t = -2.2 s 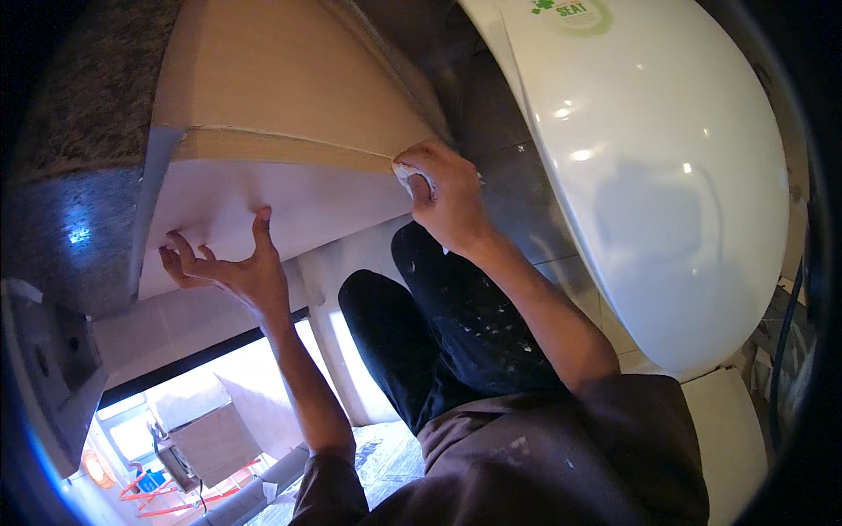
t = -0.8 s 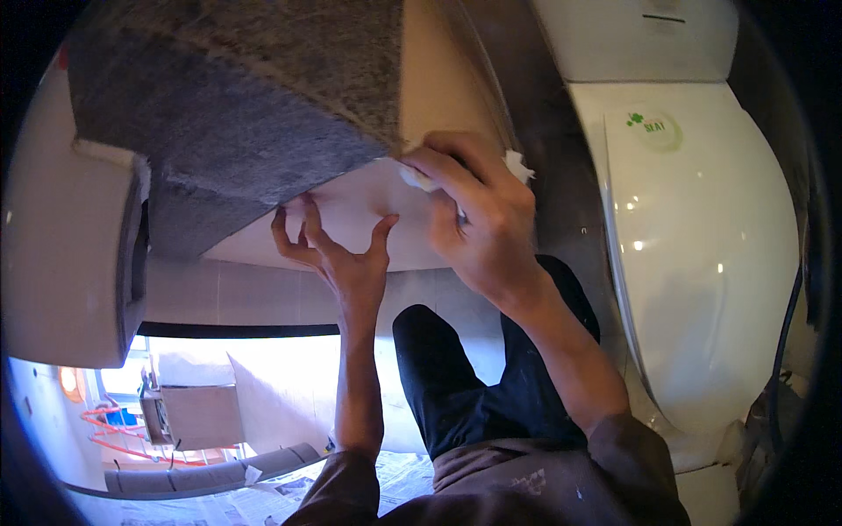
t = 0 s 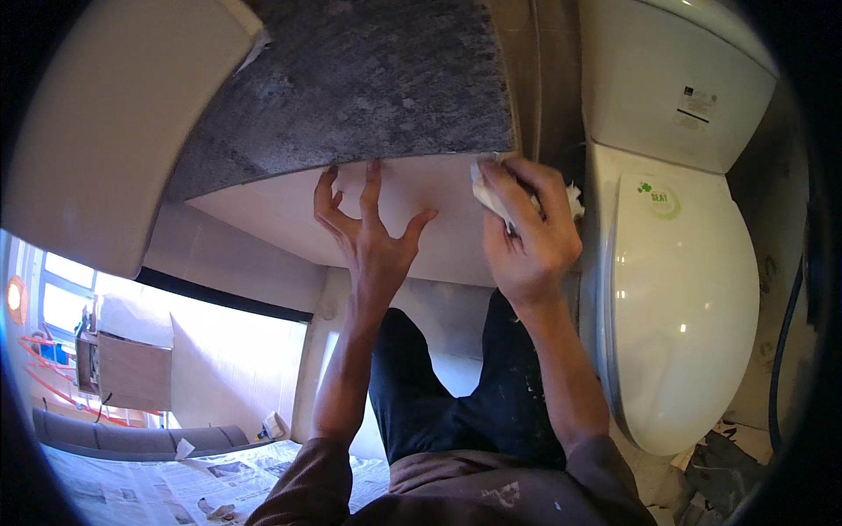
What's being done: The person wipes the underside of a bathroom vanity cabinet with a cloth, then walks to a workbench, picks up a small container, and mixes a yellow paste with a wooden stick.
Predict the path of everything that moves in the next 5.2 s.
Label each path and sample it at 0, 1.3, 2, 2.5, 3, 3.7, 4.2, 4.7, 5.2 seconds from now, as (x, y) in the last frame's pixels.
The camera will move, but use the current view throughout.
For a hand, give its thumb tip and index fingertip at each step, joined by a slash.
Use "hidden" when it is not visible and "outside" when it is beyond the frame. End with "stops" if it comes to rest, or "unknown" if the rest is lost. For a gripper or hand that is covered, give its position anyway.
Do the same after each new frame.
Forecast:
crumpled white cloth: (497, 193) (387, 256) (428, 327) (369, 318) (365, 320) (364, 320) (367, 315) (367, 355) (319, 446)
left hand: (432, 212)/(374, 161) (374, 234)/(343, 193) (438, 338)/(439, 312) (361, 314)/(379, 308) (356, 318)/(373, 309) (350, 323)/(368, 308) (358, 314)/(373, 309) (359, 347)/(375, 355) (310, 434)/(335, 454)
right hand: (492, 196)/(486, 168) (404, 234)/(406, 211) (421, 281)/(424, 272) (497, 304)/(501, 283) (496, 303)/(500, 281) (503, 298)/(505, 278) (490, 300)/(492, 284) (478, 367)/(471, 341) outside/(408, 499)

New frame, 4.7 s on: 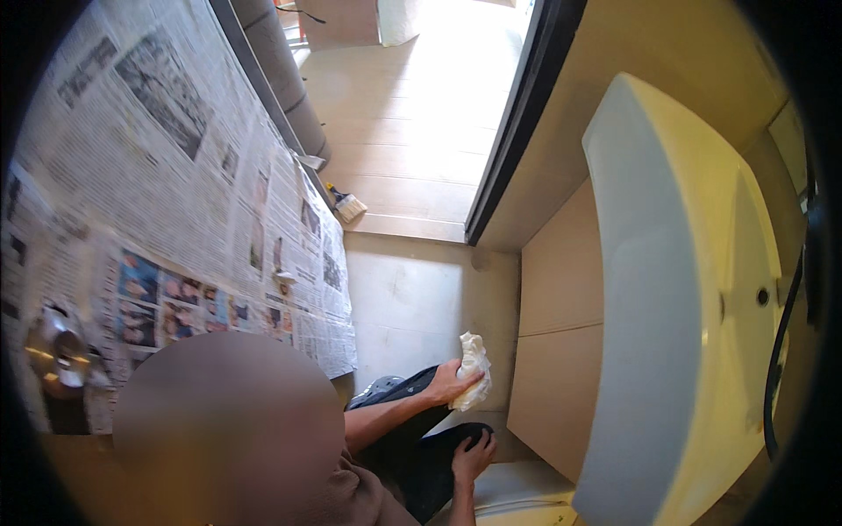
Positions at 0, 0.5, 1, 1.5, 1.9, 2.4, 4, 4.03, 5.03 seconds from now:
crumpled white cloth: (472, 370) (396, 354) (394, 279) (378, 135) (372, 7) outside outside outside hidden
left hand: (482, 373)/(469, 368) (410, 355)/(389, 361) (410, 273)/(378, 291) (400, 124)/(382, 144) outside/(373, 14) outside (217, 53)/(217, 54) (220, 51)/(220, 51) (195, 58)/(195, 61)
right hand: (468, 439)/(483, 431) (398, 473)/(410, 463) (438, 310)/(441, 306) (449, 150)/(452, 159) (411, 33)/(410, 40) outside outside outside (248, 13)/(249, 15)

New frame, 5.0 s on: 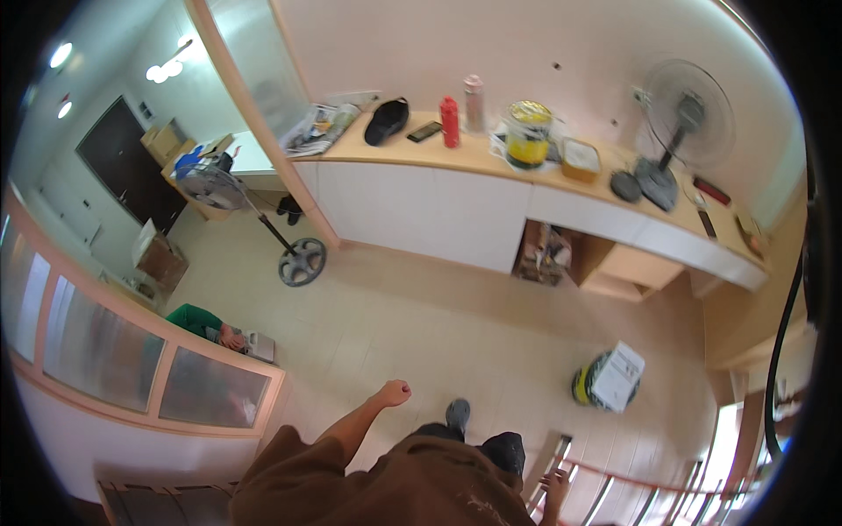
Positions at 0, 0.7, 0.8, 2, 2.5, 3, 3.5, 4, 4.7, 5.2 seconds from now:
small cup of yellow paste: (322, 128) (322, 128) (322, 128) (337, 123) (333, 116) (277, 154) (250, 202) (250, 210) (226, 210) (223, 210)
flat wooden stirring stick: hidden hidden hidden hidden (333, 117) (273, 155) (245, 208) (231, 201) (209, 192) (214, 192)
thin black-handled paintbrush: hidden hidden hidden (338, 127) (356, 96) (301, 122) (232, 159) (214, 180) (207, 170) (208, 171)
left hand: (407, 392)/(405, 391) (396, 383)/(386, 383) (386, 365)/(374, 366) (350, 128)/(325, 125) (345, 122)/(321, 117) (290, 157)/(260, 156) (263, 189)/(233, 209) (255, 194)/(228, 216) (236, 201)/(212, 218) (231, 201)/(210, 215)
right hand: (552, 472)/(551, 471) (526, 277)/(527, 278) (504, 255)/(504, 255) (346, 128)/(350, 132) (361, 103)/(361, 106) (317, 125)/(316, 126) (230, 155)/(231, 158) (229, 198)/(225, 204) (206, 186)/(203, 182) (210, 188)/(205, 183)

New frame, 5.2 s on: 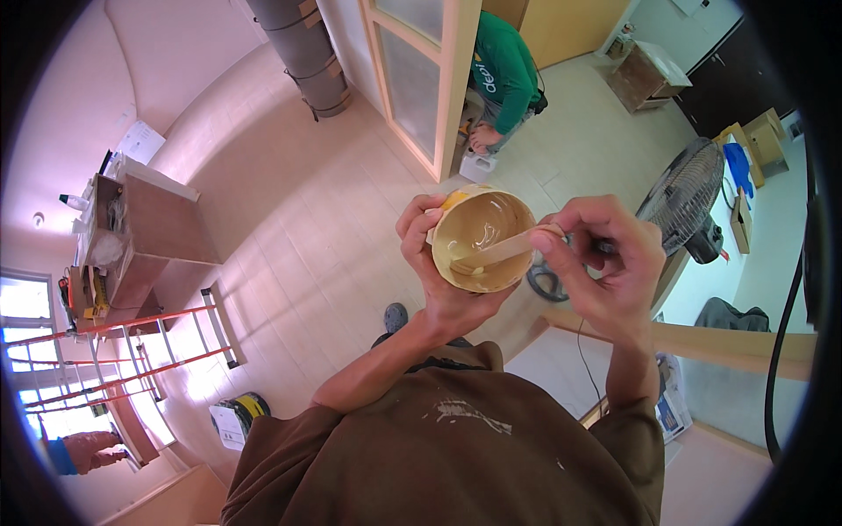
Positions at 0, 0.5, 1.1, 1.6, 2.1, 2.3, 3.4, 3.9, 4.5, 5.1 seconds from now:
small cup of yellow paste: (483, 239) (482, 246) (474, 267) (463, 271) (467, 248) (484, 232) (393, 118) (281, 254) (178, 250) (137, 156)
flat wooden stirring stick: (505, 249) (515, 254) (488, 290) (482, 267) (480, 228) (495, 215) (385, 110) (269, 251) (173, 250) (134, 156)
thin black-handled paintbrush: (605, 246) (618, 260) (589, 284) (582, 260) (563, 260) (568, 250) (446, 103) (319, 202) hidden hidden
left hand: (524, 259)/(440, 212) (527, 262)/(433, 229) (521, 277)/(426, 254) (507, 278)/(411, 249) (518, 274)/(439, 205) (518, 263)/(454, 194) (422, 121)/(359, 108) (307, 236)/(255, 259) (190, 238)/(160, 252) (145, 147)/(129, 156)
right hand: (539, 233)/(561, 222) (546, 245)/(570, 235) (520, 272)/(540, 263) (516, 256)/(535, 240) (514, 282)/(518, 224) (526, 262)/(527, 208) (447, 102)/(446, 110) (323, 204)/(325, 208) (382, 191)/(391, 191) (226, 113)/(235, 113)

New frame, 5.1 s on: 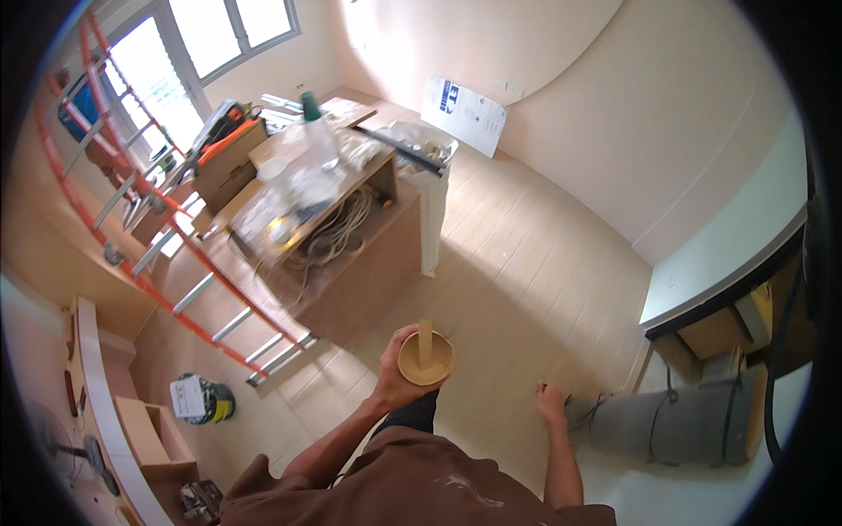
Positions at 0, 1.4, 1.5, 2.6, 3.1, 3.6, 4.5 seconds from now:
small cup of yellow paste: (425, 358) (442, 52) (429, 46) (297, 74) (280, 111) (286, 143) (285, 151)
flat wooden stirring stick: (425, 345) (437, 49) (425, 44) (293, 76) (280, 113) (287, 144) (287, 152)
thin black-handled paintbrush: hidden hidden hidden (300, 68) (253, 122) (257, 156) (259, 154)
left hand: (447, 372)/(422, 325) (453, 53)/(431, 47) (439, 47)/(419, 40) (300, 72)/(290, 76) (277, 111)/(280, 115) (280, 145)/(290, 145) (280, 152)/(290, 152)
right hand: (539, 385)/(540, 394) (540, 140)/(543, 145) (527, 134)/(531, 140) (299, 68)/(300, 69) (258, 125)/(258, 126) (261, 152)/(265, 153) (263, 151)/(270, 153)

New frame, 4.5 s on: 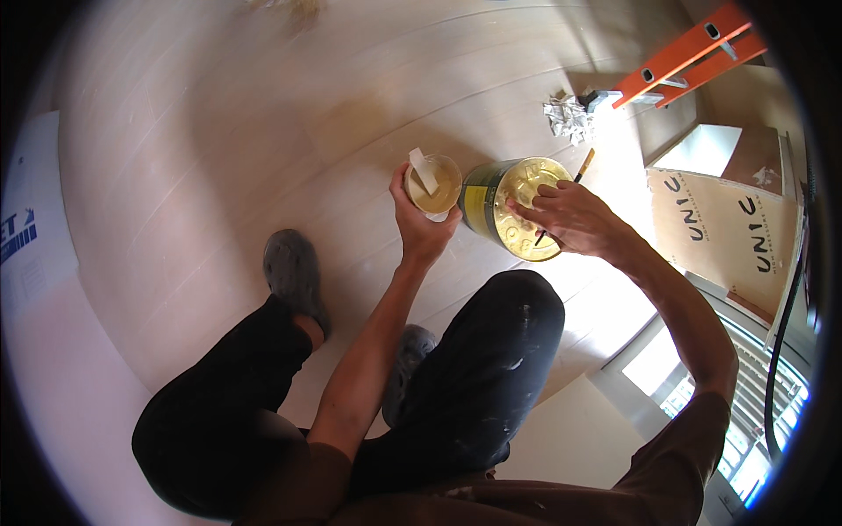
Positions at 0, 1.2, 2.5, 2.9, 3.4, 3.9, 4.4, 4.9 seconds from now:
small cup of yellow paste: (433, 185) (455, 203) (503, 213) (470, 179) (463, 145) (421, 143) (475, 446) (511, 491)
flat wooden stirring stick: (422, 171) (441, 185) (483, 195) (453, 162) (449, 122) (405, 111) outside hidden
thin black-handled paintbrush: (568, 192) (585, 167) (641, 196) (625, 220) (613, 234) (590, 222) hidden hidden
yellow and green can with gold lid: (521, 206) (561, 213) (610, 243) (578, 246) (561, 235) (587, 258) stops
left hand: (460, 200)/(409, 163) (487, 213)/(414, 182) (543, 223)/(461, 189) (509, 197)/(433, 152) (496, 172)/(427, 108) (450, 180)/(367, 86) (475, 448)/(420, 434) (501, 472)/outside
right hand: (548, 228)/(513, 200) (571, 245)/(552, 214) (614, 252)/(606, 241) (590, 256)/(566, 230) (579, 256)/(562, 236) (572, 206)/(567, 186) outside unknown

